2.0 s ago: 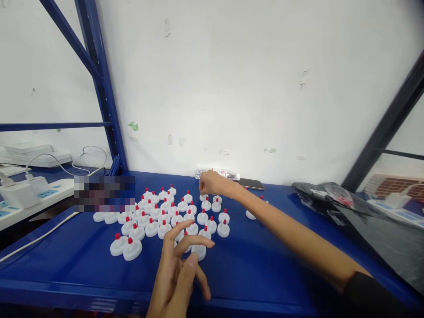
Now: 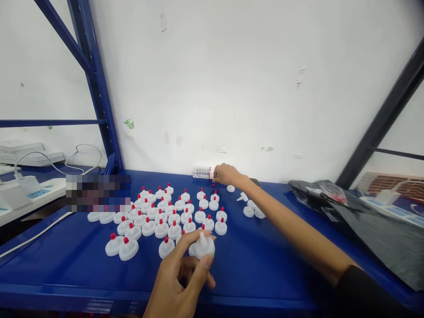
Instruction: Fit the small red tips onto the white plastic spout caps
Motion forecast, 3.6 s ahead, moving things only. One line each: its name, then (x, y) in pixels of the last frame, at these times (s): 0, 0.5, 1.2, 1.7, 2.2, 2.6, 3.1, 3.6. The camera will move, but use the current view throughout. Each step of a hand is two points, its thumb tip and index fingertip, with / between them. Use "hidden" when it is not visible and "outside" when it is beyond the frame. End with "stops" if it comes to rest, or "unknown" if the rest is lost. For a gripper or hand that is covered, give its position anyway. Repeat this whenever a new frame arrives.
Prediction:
white spout cap: (202, 246) (201, 246) (201, 247) (203, 249) (204, 249) (212, 194) (215, 192) (215, 191)
small red tip: hidden hidden (203, 228) (203, 230) (203, 231) (209, 209) (213, 194) (216, 185)
left hand: (209, 248)/(209, 235) (207, 248)/(207, 234) (205, 246)/(210, 234) (208, 248)/(206, 233) (212, 250)/(201, 227) (202, 246)/(201, 219) (204, 250)/(214, 231) (205, 251)/(215, 233)
right hand: (214, 181)/(216, 179) (213, 185)/(214, 185) (209, 238)/(190, 230) (203, 242)/(196, 238) (205, 250)/(202, 244) (214, 194)/(212, 193) (217, 192)/(217, 192) (220, 177)/(226, 178)

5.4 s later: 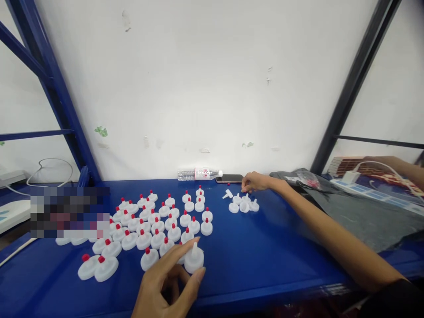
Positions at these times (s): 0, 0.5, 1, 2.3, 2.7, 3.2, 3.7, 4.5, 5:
white spout cap: hidden (194, 260) (194, 259) (212, 203) (213, 209) stops
white spout cap: (233, 208) (233, 208) (233, 208) hidden hidden (234, 208) (207, 269) (204, 266) (205, 266)
small red tip: hidden hidden hidden (211, 195) (214, 202) stops
right hand: (241, 194)/(245, 193) (246, 194)/(246, 194) (244, 181)/(245, 184) (208, 200)/(209, 201) (211, 208)/(211, 208) (235, 207)/(234, 206) (212, 270)/(202, 270) (232, 188)/(236, 194) (238, 192)/(237, 195)

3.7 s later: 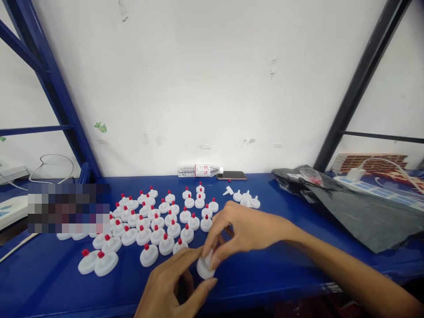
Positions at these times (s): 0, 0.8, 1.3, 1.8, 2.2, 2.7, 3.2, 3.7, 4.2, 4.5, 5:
white spout cap: (206, 267) (204, 263) (204, 263) (204, 263) (203, 261) (200, 259) (211, 253) (218, 225) stops
white spout cap: (238, 196) (238, 196) (238, 196) (238, 196) hidden hidden hidden hidden (230, 201) (206, 261) (206, 265)
small red tip: hidden hidden hidden hidden hidden (201, 244) (213, 237) (216, 225) (218, 215) stops
left hand: (212, 275)/(211, 249) (210, 271)/(210, 247) (212, 271)/(210, 247) (212, 271)/(209, 247) (208, 270)/(208, 244) (206, 267)/(206, 242) (208, 272)/(202, 238) (200, 264)/(204, 243) unknown
right hand: (211, 268)/(201, 267) (233, 184)/(237, 191) (239, 189)/(238, 192) (242, 182)/(240, 186) (215, 214)/(212, 214) (206, 252)/(200, 245) (214, 250)/(209, 241) (217, 219)/(213, 208) (231, 198)/(231, 200) (217, 258)/(211, 252) (234, 182)/(228, 182)

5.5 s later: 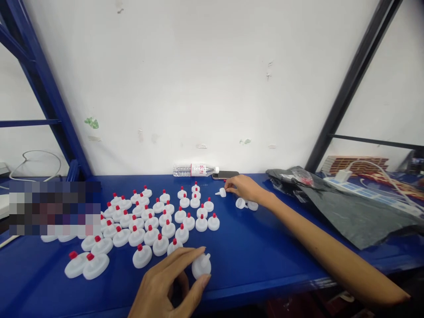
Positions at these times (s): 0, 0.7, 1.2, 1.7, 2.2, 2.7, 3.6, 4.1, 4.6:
white spout cap: (201, 266) (198, 262) (199, 263) (204, 262) (201, 239) stops
white spout cap: hidden hidden (246, 198) (246, 198) (246, 198) (246, 198) (195, 266) stops
small red tip: hidden (206, 242) (201, 248) (201, 241) (201, 235) (200, 230) stops
left hand: (206, 272)/(209, 249) (202, 264)/(205, 244) (203, 269)/(210, 247) (203, 270)/(202, 240) (194, 266)/(198, 242) (195, 267)/(202, 248) (204, 273)/(206, 248) (201, 272)/(206, 252) (200, 275)/(206, 253)
right hand: (228, 189)/(226, 191) (213, 248)/(205, 245) (204, 254)/(199, 250) (204, 270)/(196, 267) (201, 227)/(197, 218) (245, 192)/(247, 194) (204, 242)/(200, 241) (225, 181)/(224, 181) (229, 181)/(228, 182)

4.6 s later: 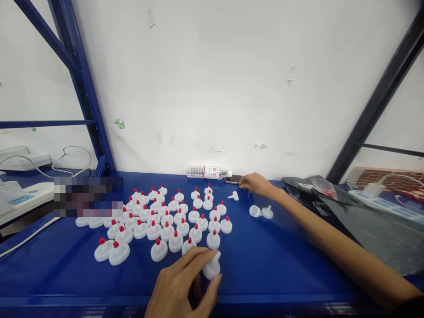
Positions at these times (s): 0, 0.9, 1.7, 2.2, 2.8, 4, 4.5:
white spout cap: (211, 268) (212, 268) (213, 267) (237, 248) (232, 248) stops
white spout cap: (267, 213) (267, 213) (267, 213) (267, 213) (267, 212) (223, 276) (224, 279)
small red tip: hidden hidden (221, 260) (228, 249) (234, 239) stops
small red tip: hidden hidden hidden hidden hidden (262, 206) (243, 246)
left hand: (214, 275)/(221, 255) (216, 276)/(221, 254) (215, 277)/(214, 240) (222, 286)/(219, 247) (220, 286)/(223, 261) (224, 288)/(224, 259) (225, 293)/(225, 265)
right hand: (241, 185)/(241, 186) (244, 178)/(242, 179) (215, 263)/(214, 264) (234, 243)/(230, 242) (269, 207)/(266, 203) (267, 207)/(267, 210) (249, 249)/(244, 249)

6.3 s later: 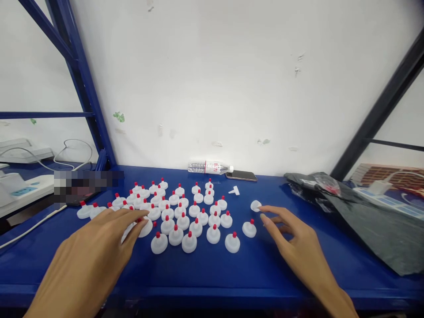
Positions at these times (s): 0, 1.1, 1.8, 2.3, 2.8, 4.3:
white spout cap: (256, 206) (256, 206) (236, 260) (236, 262) (216, 269) (217, 274)
left hand: (141, 221)/(146, 217) (152, 212)/(153, 218) (211, 268)/(219, 260) unknown
right hand: (263, 218)/(260, 210) (269, 210)/(265, 198) (240, 267)/(240, 277) (242, 268)/(241, 285) (236, 274)/(231, 270) (284, 219)/(279, 219)

